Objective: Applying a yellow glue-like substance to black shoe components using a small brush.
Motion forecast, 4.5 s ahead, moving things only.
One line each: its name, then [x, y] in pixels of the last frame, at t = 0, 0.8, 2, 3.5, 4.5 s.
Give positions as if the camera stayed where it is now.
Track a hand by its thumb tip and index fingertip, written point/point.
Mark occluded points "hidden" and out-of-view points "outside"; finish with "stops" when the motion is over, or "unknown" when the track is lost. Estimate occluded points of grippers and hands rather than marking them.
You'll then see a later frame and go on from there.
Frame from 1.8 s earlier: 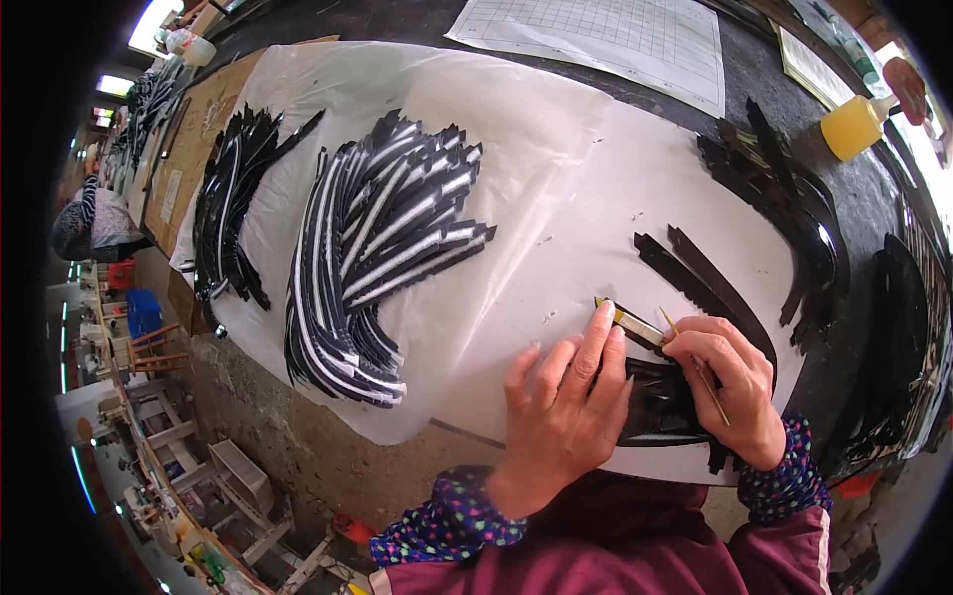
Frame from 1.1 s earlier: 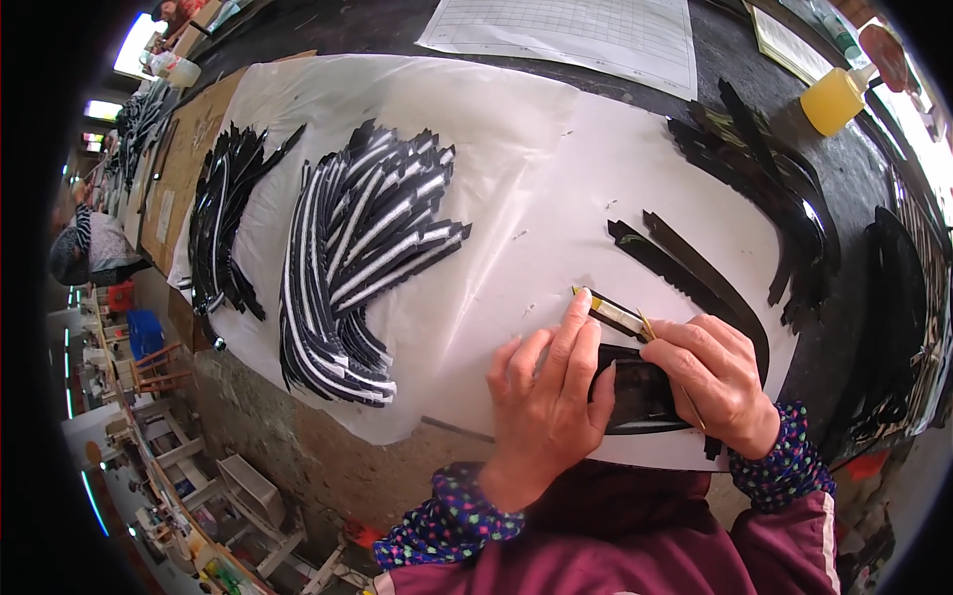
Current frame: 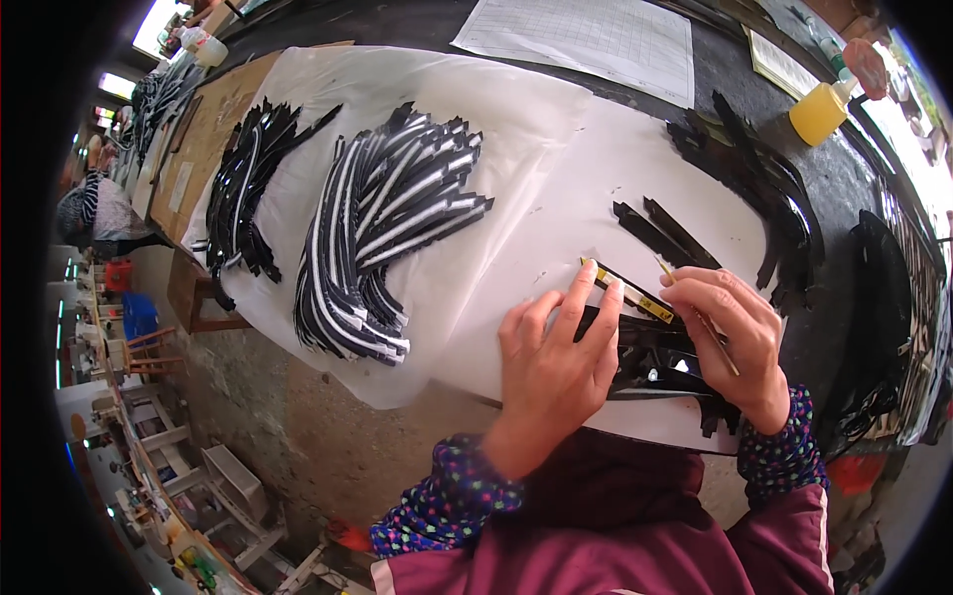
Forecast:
thin yellow brush stick: [700, 318] [663, 272] hidden [681, 312] [676, 297]
flat white strip with yellow ends: [630, 293] [610, 273] [620, 268] [637, 283] [647, 255]
curved glossy black strip: [655, 306] [615, 283] hidden hidden hidden
left hand: [602, 329]/[615, 286] [607, 330]/[615, 290] [616, 314]/[617, 267] [593, 362]/[599, 333] [587, 298]/[567, 302]
right hand: [676, 308]/[668, 294] [619, 267]/[616, 268] [651, 278]/[651, 271] [659, 295]/[658, 284] [666, 290]/[663, 268]

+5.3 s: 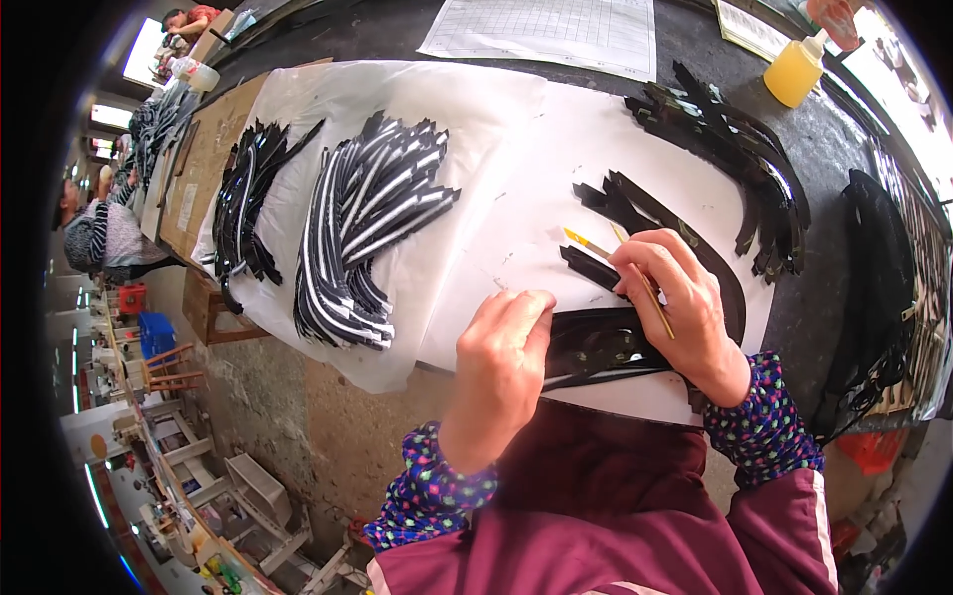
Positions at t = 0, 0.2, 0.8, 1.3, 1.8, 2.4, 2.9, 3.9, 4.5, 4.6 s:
thin yellow brush stick: [645, 283] [646, 283] [657, 301] hidden hidden hidden [628, 292] [629, 296] [636, 290] [659, 319]
flat white strip with yellow ends: [599, 250] [596, 254] [602, 274] stops
left hand: [543, 310]/[549, 292] [551, 317]/[564, 291] [557, 328]/[586, 282] [562, 326]/[586, 288] [561, 327]/[589, 288] [562, 327]/[590, 289] [563, 320]/[583, 282] [558, 322]/[598, 283] stops
right hand: [626, 273]/[618, 256] [625, 273]/[618, 258] [633, 292]/[627, 281] [635, 311]/[614, 282] [634, 320]/[612, 283] [631, 319]/[613, 285] [638, 335]/[627, 301] [634, 340]/[626, 306] [647, 323]/[632, 300] [641, 309]/[628, 287]

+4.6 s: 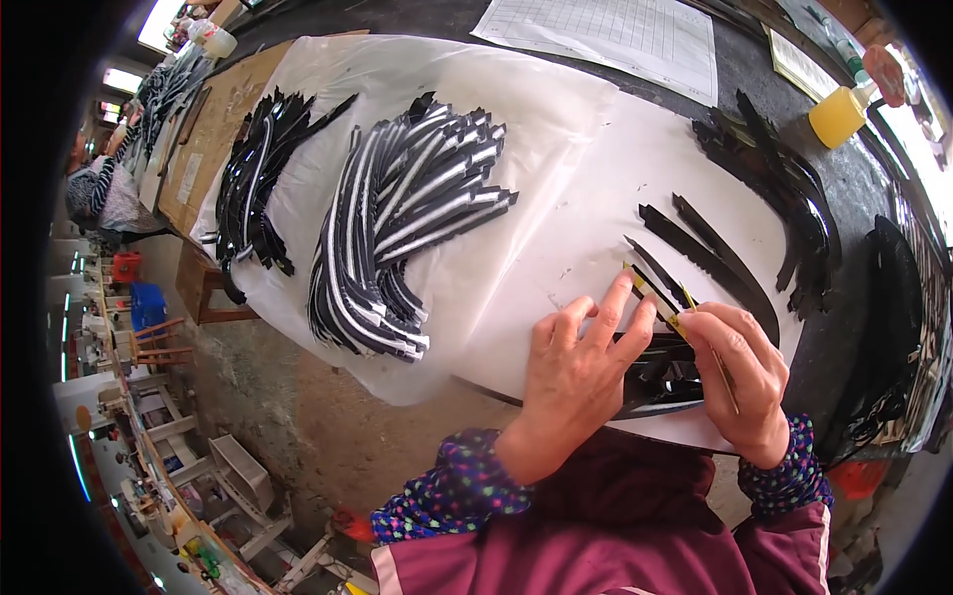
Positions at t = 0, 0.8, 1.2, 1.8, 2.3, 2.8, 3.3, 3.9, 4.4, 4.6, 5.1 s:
thin yellow brush stick: [712, 350] [702, 291] [704, 293] [709, 292] [713, 290] [729, 309] [816, 347] [746, 267] [732, 281] [728, 283] [716, 288]
flat white strip with yellow ends: [657, 299] [648, 287] [649, 287] [649, 290] [683, 260] [690, 281] [796, 321] [810, 349] stops
curved glossy black strip: [730, 257] [730, 257] [730, 257] [730, 257] [730, 257] [730, 257] [730, 257] [716, 273] [708, 271] [723, 269] [875, 154]
curved glossy black strip: [703, 257] [703, 257] [703, 257] [703, 257] [703, 257] [703, 257] [703, 257] [711, 281] [703, 280] [718, 280] [872, 159]
curved glossy black strip: [675, 289] [675, 289] [675, 289] [675, 289] [675, 289] [675, 289] [675, 289] [709, 296] [699, 295] [715, 297] [880, 176]
curved glossy black strip: [667, 308] [645, 292] [647, 294] [663, 321] [698, 336] [731, 352] [731, 352] hidden hidden hidden hidden
left hand: [606, 339]/[648, 303] [599, 346]/[652, 306] [598, 345]/[651, 304] [601, 327]/[633, 281] [619, 334]/[629, 307] [619, 348]/[636, 322] [623, 341]/[640, 300] [652, 343]/[664, 304] [660, 339]/[670, 303] stops
right hand: [693, 337]/[688, 316] [664, 284]/[656, 280] [661, 288]/[655, 283] [665, 312]/[665, 295] [694, 280]/[699, 266] [712, 290]/[713, 281] [807, 330]/[809, 321] [707, 289]/[735, 254] [707, 292]/[726, 264] [718, 290]/[733, 268] [862, 176]/[858, 148]

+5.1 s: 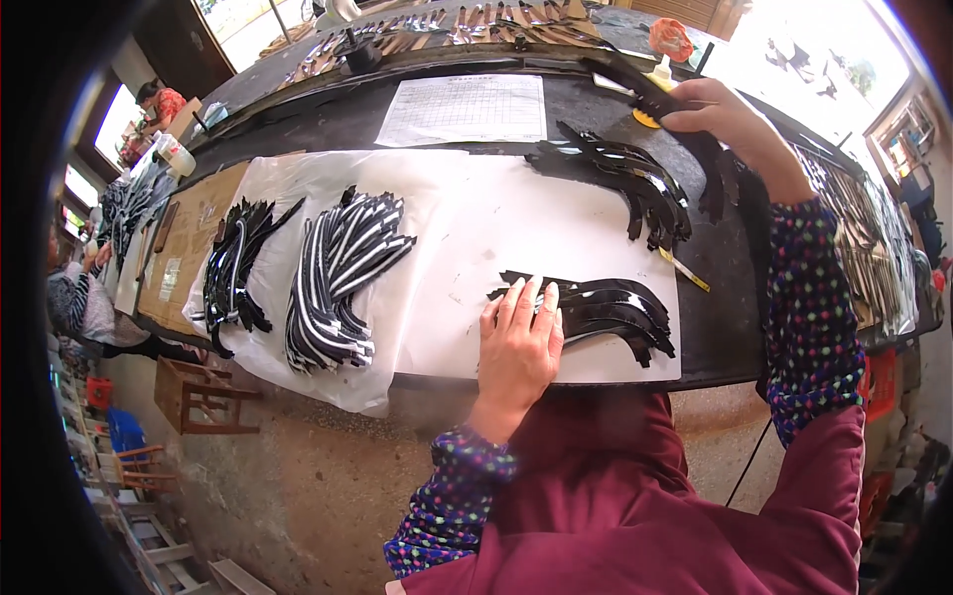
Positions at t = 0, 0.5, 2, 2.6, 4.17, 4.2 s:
thin yellow brush stick: [585, 261] [573, 267] [599, 309] [706, 391] [617, 354] [615, 349]
curved glossy black strip: hidden hidden hidden [625, 415] [584, 252] [584, 252]
left hand: [556, 317]/[549, 287] [558, 320]/[554, 292] [543, 334]/[534, 309] [538, 328]/[533, 304] [531, 356]/[547, 326] [531, 357]/[547, 327]
right hand: [663, 124]/[661, 109] [560, 271]/[562, 261] [609, 354]/[600, 330] [678, 410]/[683, 394] [598, 369]/[601, 340] [599, 369]/[601, 340]

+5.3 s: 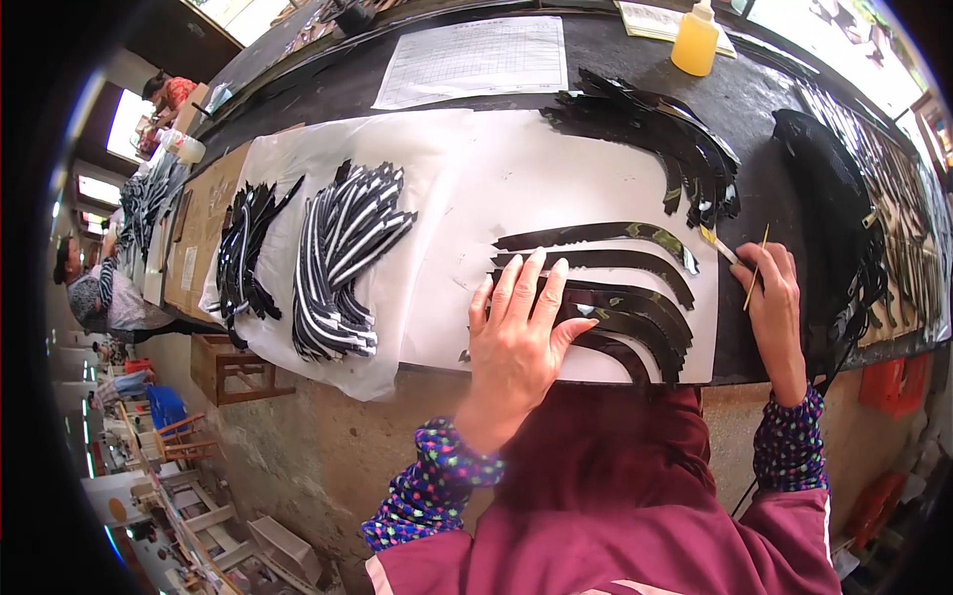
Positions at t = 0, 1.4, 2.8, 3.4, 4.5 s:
thin yellow brush stick: [756, 268] [597, 230] [595, 228] [598, 226] [602, 234]
flat white strip with yellow ends: [725, 251] [531, 226] [530, 227] [534, 229] [541, 230]
curved glossy black strip: [603, 231] [603, 231] [603, 231] [559, 232] [565, 233]
curved glossy black strip: [603, 259] [565, 259] stops
left hand: [585, 319]/[562, 266] [535, 302]/[516, 259] [560, 297]/[529, 253] [562, 296]/[529, 252] [559, 292]/[534, 246]
right hand: [740, 268]/[747, 252] [575, 239]/[562, 222] [573, 238]/[561, 227] [577, 241]/[565, 225] [578, 248]/[570, 227]

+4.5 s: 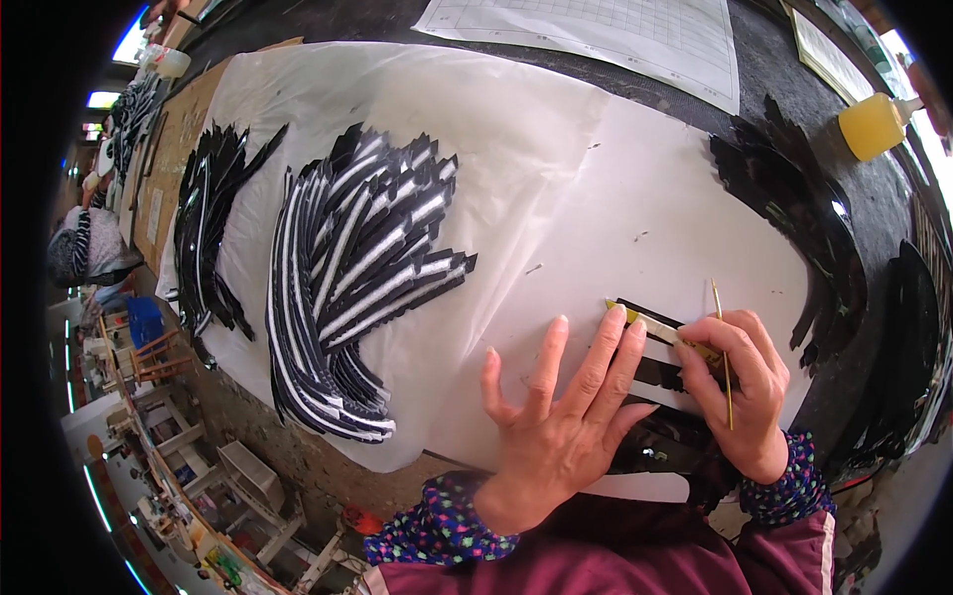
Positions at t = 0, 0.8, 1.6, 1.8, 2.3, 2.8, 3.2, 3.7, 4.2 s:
thin yellow brush stick: [724, 354] [729, 364] [746, 368] [722, 299] [699, 305] [716, 315] [710, 338] [726, 330] [739, 322]
flat white strip with yellow ends: [658, 330] [647, 325] [650, 319] [633, 301] [636, 296] [653, 309] [638, 303] [642, 299] [666, 269]
curved glossy black strip: [677, 329] [699, 334] [698, 344] [652, 316] [643, 312] [671, 325] [681, 329] [688, 340] [695, 351]
left hand: [645, 400]/[631, 327] [625, 390]/[619, 324] [617, 379]/[638, 323] [623, 373]/[637, 322] [636, 374]/[644, 324] [628, 367]/[647, 316] [626, 377]/[635, 320] [635, 378]/[631, 332] [633, 373]/[629, 344]
right hand: [684, 348]/[690, 329] [698, 356]/[705, 337] [717, 342]/[705, 310] [671, 295]/[646, 300] [659, 297]/[640, 303] [676, 307]/[671, 291] [685, 322]/[686, 308] [678, 324]/[671, 308] [695, 292]/[698, 282]

